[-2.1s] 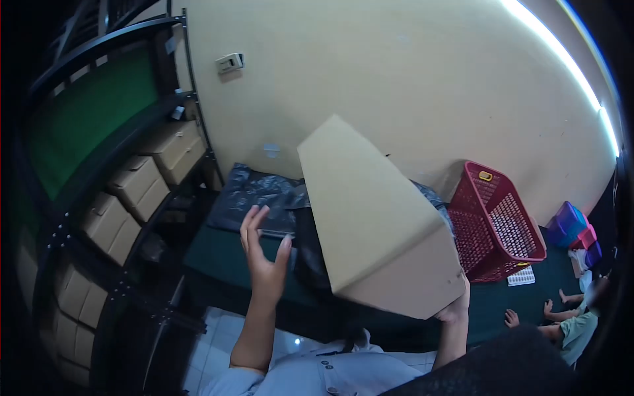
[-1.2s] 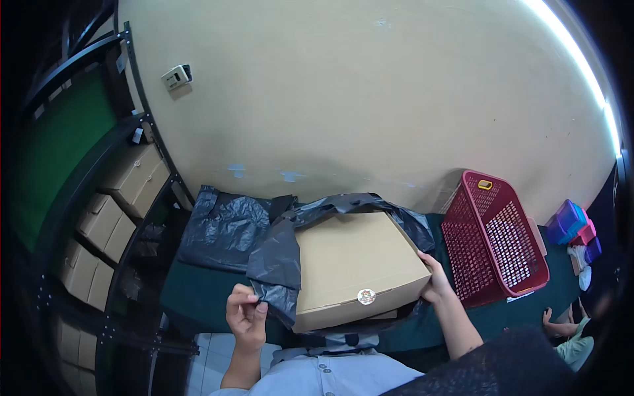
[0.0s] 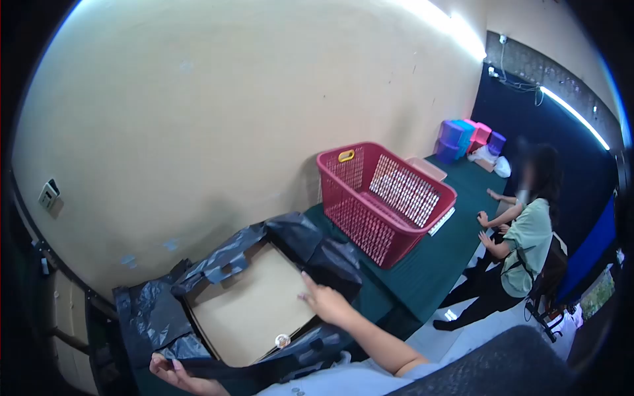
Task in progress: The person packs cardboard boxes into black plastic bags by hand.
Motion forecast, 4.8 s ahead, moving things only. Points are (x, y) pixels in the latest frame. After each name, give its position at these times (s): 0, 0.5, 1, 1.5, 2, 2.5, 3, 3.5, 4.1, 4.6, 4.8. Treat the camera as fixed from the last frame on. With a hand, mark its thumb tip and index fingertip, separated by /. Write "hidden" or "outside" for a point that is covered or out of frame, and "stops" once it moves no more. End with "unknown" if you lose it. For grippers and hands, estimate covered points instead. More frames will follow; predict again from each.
cardboard box with round sticker: hidden hidden hidden hidden hidden hidden hidden outside (344, 333) (292, 365) (274, 349)
left hand: (179, 367)/(166, 362) (176, 378)/(141, 372) unknown
right hand: (300, 296)/(306, 274) (305, 344)/(295, 328) outside unknown

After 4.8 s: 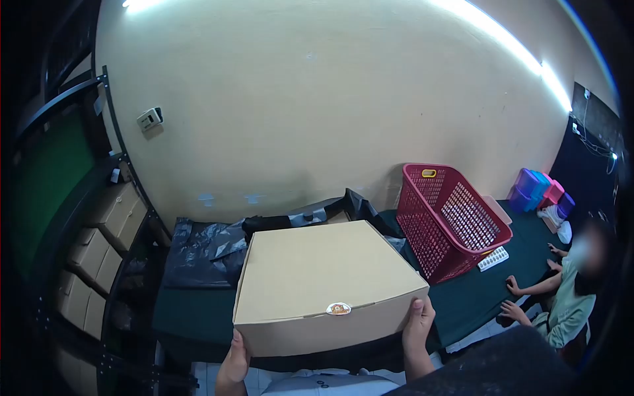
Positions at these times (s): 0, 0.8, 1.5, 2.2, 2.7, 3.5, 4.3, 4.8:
cardboard box with round sticker: (325, 285) (313, 239) (320, 244) (321, 244) (321, 244) (311, 226) (305, 226) (308, 237)
black plastic bag: (317, 215) (317, 215) (298, 259) (314, 222) (315, 224) (303, 223) (306, 245) (306, 249)
left hand: (234, 333)/(251, 315) (262, 292)/(238, 260) (281, 295)/(233, 263) (214, 218)/(223, 216) (228, 305)/(208, 274) (229, 273)/(210, 252) (304, 270)/(288, 239) (315, 281)/(324, 257)
right hand: (419, 300)/(409, 286) (383, 264)/(385, 262) (392, 246)/(389, 243) (402, 189)/(388, 197) (423, 278)/(408, 239) (388, 249)/(391, 237) (396, 234)/(398, 218) (397, 233)/(400, 216)

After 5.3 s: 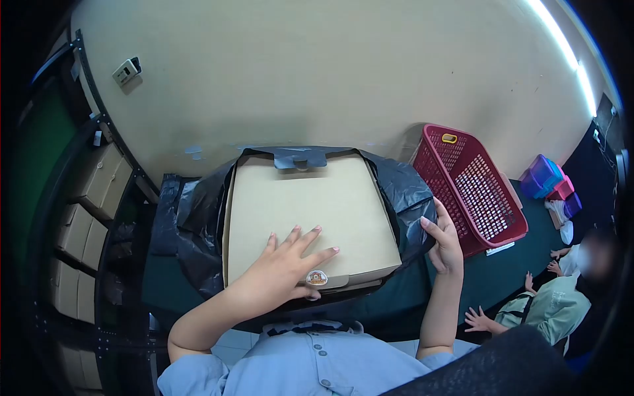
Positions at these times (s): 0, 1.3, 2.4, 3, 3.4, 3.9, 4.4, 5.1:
cardboard box with round sticker: (311, 220) (308, 221) (433, 231) (434, 242) (454, 232) (454, 232) (454, 232) hidden
black plastic bag: (307, 233) (310, 233) (396, 240) (411, 247) (388, 239) (388, 239) (388, 239) hidden
black plastic bag: (171, 213) (171, 213) (171, 213) (171, 213) (171, 213) (171, 213) (171, 213) (133, 182)
left hand: (317, 285)/(331, 252) (312, 307)/(335, 286) (370, 168)/(375, 159) (339, 279)/(324, 237) (125, 374)/(111, 353) (149, 342)/(147, 335) (157, 260)/(152, 257) (138, 224)/(139, 225)
right hand: (422, 220)/(425, 195) (420, 216)/(419, 199) (517, 197)/(509, 194) (522, 222)/(521, 222) (354, 323)/(355, 304) (222, 281)/(222, 274) (249, 234)/(259, 225) (237, 211)/(239, 207)

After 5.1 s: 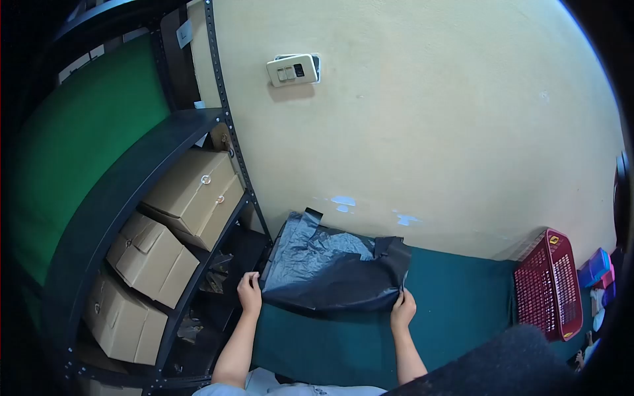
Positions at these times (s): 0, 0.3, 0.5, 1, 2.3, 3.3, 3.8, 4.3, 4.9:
black plastic bag: (337, 272) (337, 273) (339, 269) (350, 309) (341, 359) (382, 382) (357, 374) (364, 390) (355, 364)
left hand: (257, 276)/(257, 276) (275, 294)/(263, 286) (273, 296)/(261, 288) (277, 280)/(277, 263) (224, 302)/(241, 299) (274, 346)/(276, 346) outside (370, 387)/(415, 379) (293, 360)/(262, 326)
right hand: (402, 294)/(404, 289) (399, 284)/(400, 280) (393, 275)/(393, 271) (386, 360)/(383, 358) (460, 381)/(451, 383) outside outside/(369, 395) outside/(322, 393) (415, 362)/(454, 340)

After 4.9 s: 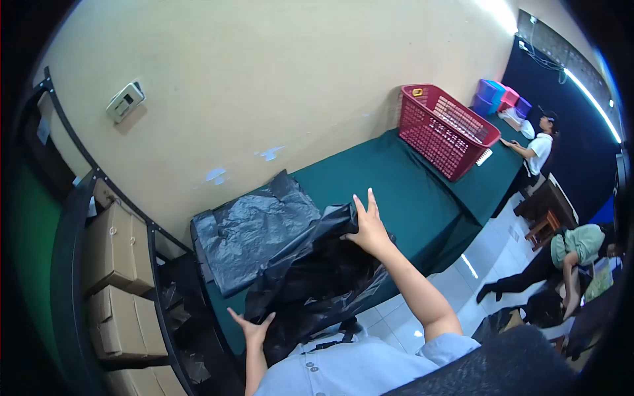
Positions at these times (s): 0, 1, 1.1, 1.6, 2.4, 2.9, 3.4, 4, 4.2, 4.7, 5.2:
black plastic bag: (315, 279) (321, 263) (318, 254) (318, 269) (327, 255) (319, 249) (320, 256) (335, 250) (329, 246) (359, 213) (353, 224)
left hand: (271, 315)/(228, 309) (238, 250)/(232, 244) (282, 259)/(283, 247) (321, 293)/(316, 287) (312, 264)/(306, 255) (311, 267)/(306, 254) (307, 259)/(304, 257) (341, 247)/(331, 236) (334, 229)/(324, 218) (357, 244)/(364, 226) (323, 228)/(308, 223)
right hand: (347, 236)/(359, 196) (400, 216)/(407, 199) (383, 225)/(380, 211) (332, 288)/(328, 276) (318, 264)/(316, 260) (312, 253)/(309, 249) (329, 257)/(333, 254) (351, 239)/(350, 234) (375, 280)/(352, 263) (371, 172)/(377, 170) (380, 225)/(374, 204)

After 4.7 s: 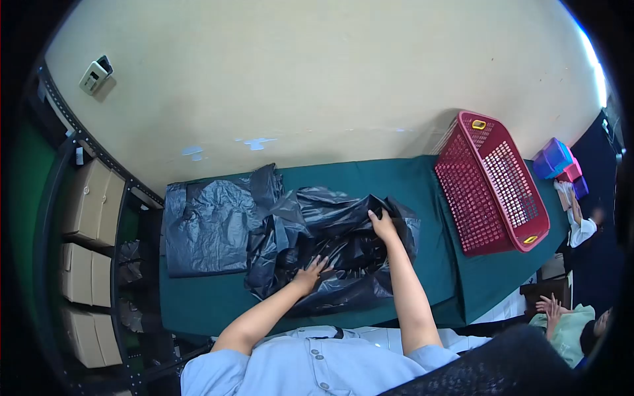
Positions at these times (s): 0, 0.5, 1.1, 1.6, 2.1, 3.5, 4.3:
black plastic bag: (332, 252) (324, 256) (316, 266) (329, 263) (315, 266) (332, 271) (323, 260)
left hand: (315, 283)/(333, 267) (288, 249)/(277, 234) (317, 276)/(325, 247) (312, 300)/(327, 274) (308, 253)/(294, 233) (329, 285)/(324, 282) (301, 281)/(300, 247)
right hand: (368, 211)/(381, 207) (354, 271)/(362, 241) (333, 314)/(322, 300) (356, 267)/(375, 241) (339, 294)/(341, 269) (329, 273)/(326, 271) (331, 264)/(327, 233)

